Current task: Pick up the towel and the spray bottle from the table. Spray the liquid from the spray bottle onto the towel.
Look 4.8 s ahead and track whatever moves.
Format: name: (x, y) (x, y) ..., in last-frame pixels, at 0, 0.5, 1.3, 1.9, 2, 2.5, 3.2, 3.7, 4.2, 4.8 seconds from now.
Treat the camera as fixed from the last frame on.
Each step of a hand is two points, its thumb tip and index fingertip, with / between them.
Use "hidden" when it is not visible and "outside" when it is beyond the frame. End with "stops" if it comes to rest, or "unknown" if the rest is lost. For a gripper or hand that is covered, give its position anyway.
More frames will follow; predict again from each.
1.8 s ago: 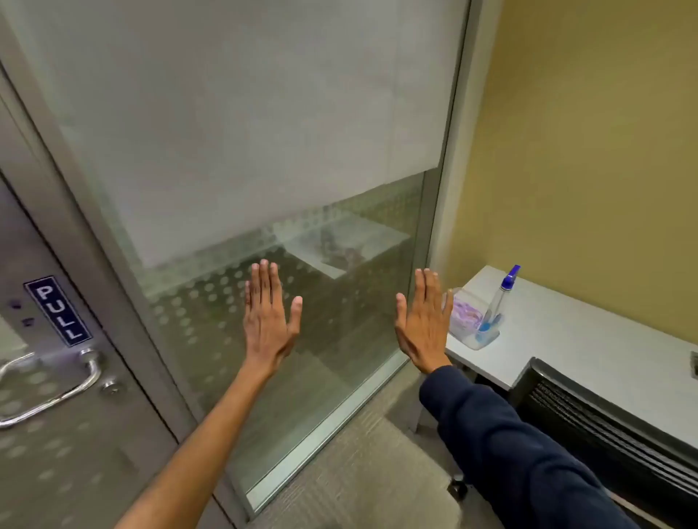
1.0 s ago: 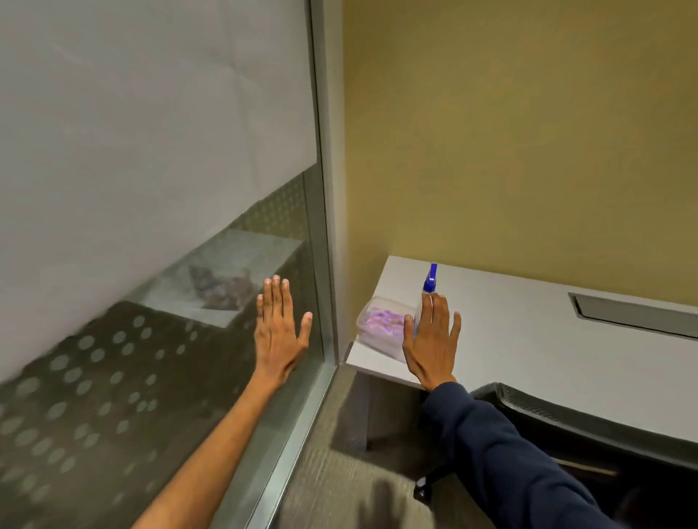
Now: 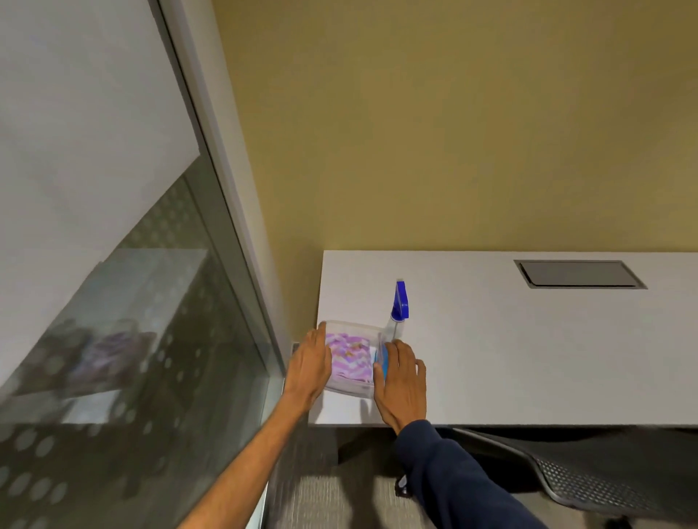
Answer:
pink and white zigzag towel: (350, 358) (350, 358) (346, 353) (338, 334) (335, 330) (337, 322) (341, 298) (344, 286) stops
clear spray bottle with blue nozzle: (394, 329) (394, 329) (394, 329) (394, 329) (394, 329) (394, 329) (390, 332) (385, 346) (381, 359) (385, 377)
left hand: (328, 344)/(321, 324) (328, 343)/(331, 328) (341, 349)/(333, 334) (331, 311)/(316, 311) (328, 298)/(318, 311) (337, 295)/(345, 305) (337, 271)/(343, 280) (330, 257)/(344, 269) (333, 254)/(349, 264) (330, 255)/(347, 264)
right hand: (374, 363)/(386, 346) (355, 354)/(364, 345) (353, 354)/(366, 348) (345, 310)/(352, 308) (342, 304)/(353, 297) (354, 306)/(365, 298) (374, 303)/(382, 294) (372, 278)/(370, 301) (365, 284)/(367, 315) (362, 311)/(369, 336)

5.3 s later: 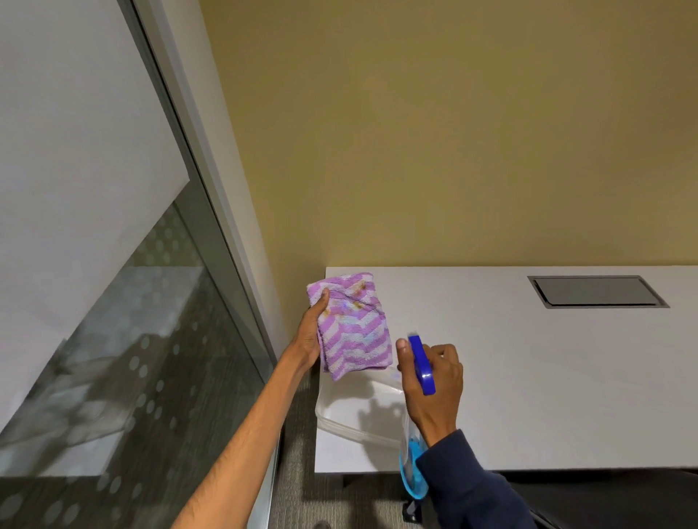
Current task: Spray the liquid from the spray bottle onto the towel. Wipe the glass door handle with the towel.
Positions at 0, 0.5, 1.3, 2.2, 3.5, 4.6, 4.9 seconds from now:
pink and white zigzag towel: (352, 325) (336, 331) (332, 337) (314, 378) hidden hidden hidden
clear spray bottle with blue nozzle: (414, 425) (407, 369) (403, 387) (400, 368) (400, 368) hidden hidden
left hand: (332, 293)/(352, 301) (315, 298)/(335, 305) (311, 306)/(328, 312) (281, 345)/(304, 346) unknown
right hand: (405, 345)/(403, 369) (410, 304)/(407, 319) (398, 343)/(401, 344) (351, 362)/(380, 330) unknown

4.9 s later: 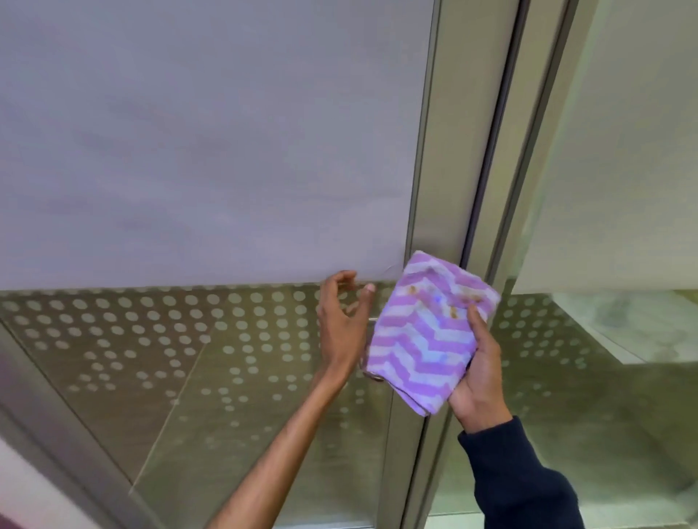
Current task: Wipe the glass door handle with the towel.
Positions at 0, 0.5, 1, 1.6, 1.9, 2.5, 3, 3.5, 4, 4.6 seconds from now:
pink and white zigzag towel: (429, 332) (489, 260) (451, 287) (437, 317) (431, 330) (433, 345) (424, 358) (380, 370) (379, 368) (415, 373)
left hand: (368, 286)/(354, 274) (358, 253)/(331, 217) (351, 251)/(328, 219) (355, 251)/(333, 220) stops
right hand: (465, 306)/(436, 299) (466, 295)/(500, 263) (416, 309)/(429, 268) (421, 343)/(406, 310) (423, 353)/(403, 328) (432, 366)/(418, 342) (417, 383)/(415, 356) (348, 395)/(349, 361) (357, 394)/(343, 371) (409, 396)/(395, 390)

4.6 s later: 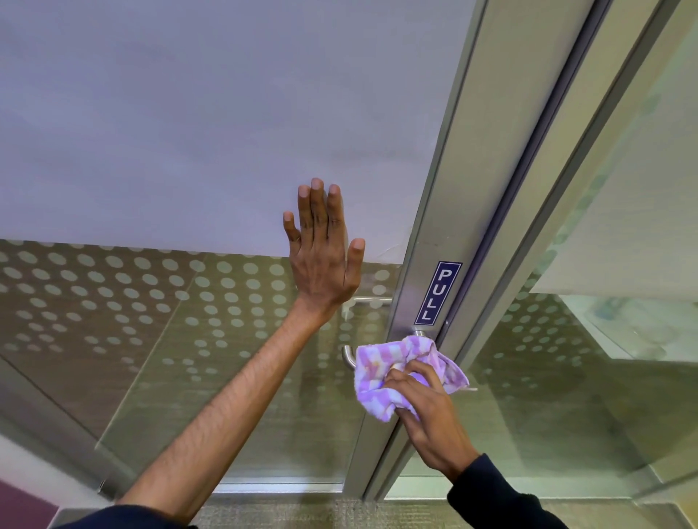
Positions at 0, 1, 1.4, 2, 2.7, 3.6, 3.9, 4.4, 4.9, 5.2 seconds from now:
pink and white zigzag towel: (406, 373) (400, 356) (413, 360) (408, 372) (357, 385) (395, 414) (413, 412) (495, 466) outside outside
left hand: (354, 230)/(321, 181) (352, 229)/(322, 182) (351, 230)/(322, 181) (351, 233)/(323, 184) (351, 228)/(324, 183) (330, 266)/(366, 276) (407, 353)/(408, 331) (493, 397)/(492, 380) outside outside
right hand: (395, 399)/(380, 390) (362, 361)/(369, 368) (391, 382)/(392, 345) (372, 401)/(398, 355) (329, 411)/(344, 369) (432, 363)/(404, 373) (457, 353)/(423, 359) (550, 415)/(514, 422) outside outside

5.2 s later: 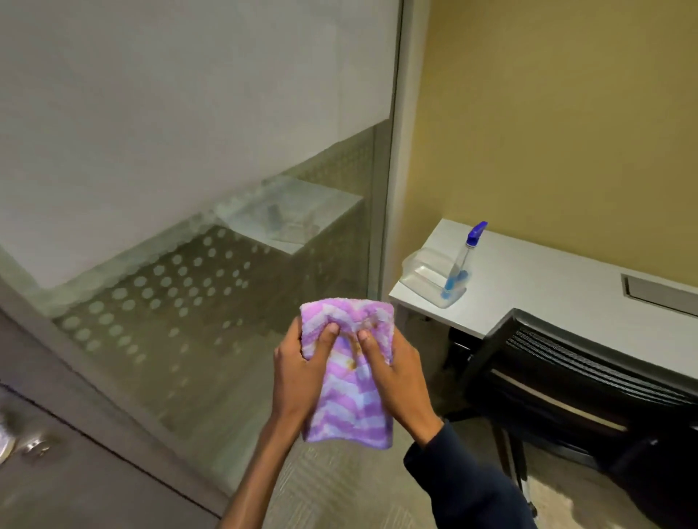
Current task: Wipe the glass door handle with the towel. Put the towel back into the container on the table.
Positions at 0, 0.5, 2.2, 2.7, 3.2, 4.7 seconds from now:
pink and white zigzag towel: (348, 371) (391, 292) (432, 257) (431, 261) (427, 265) (430, 269)
left hand: (334, 324)/(329, 317) (388, 266)/(386, 254) unknown
right hand: (363, 330)/(358, 332) (405, 269)/(401, 271) (437, 249)/(449, 256) (435, 263)/(445, 268) (429, 273)/(441, 280) (414, 279)/(436, 268)

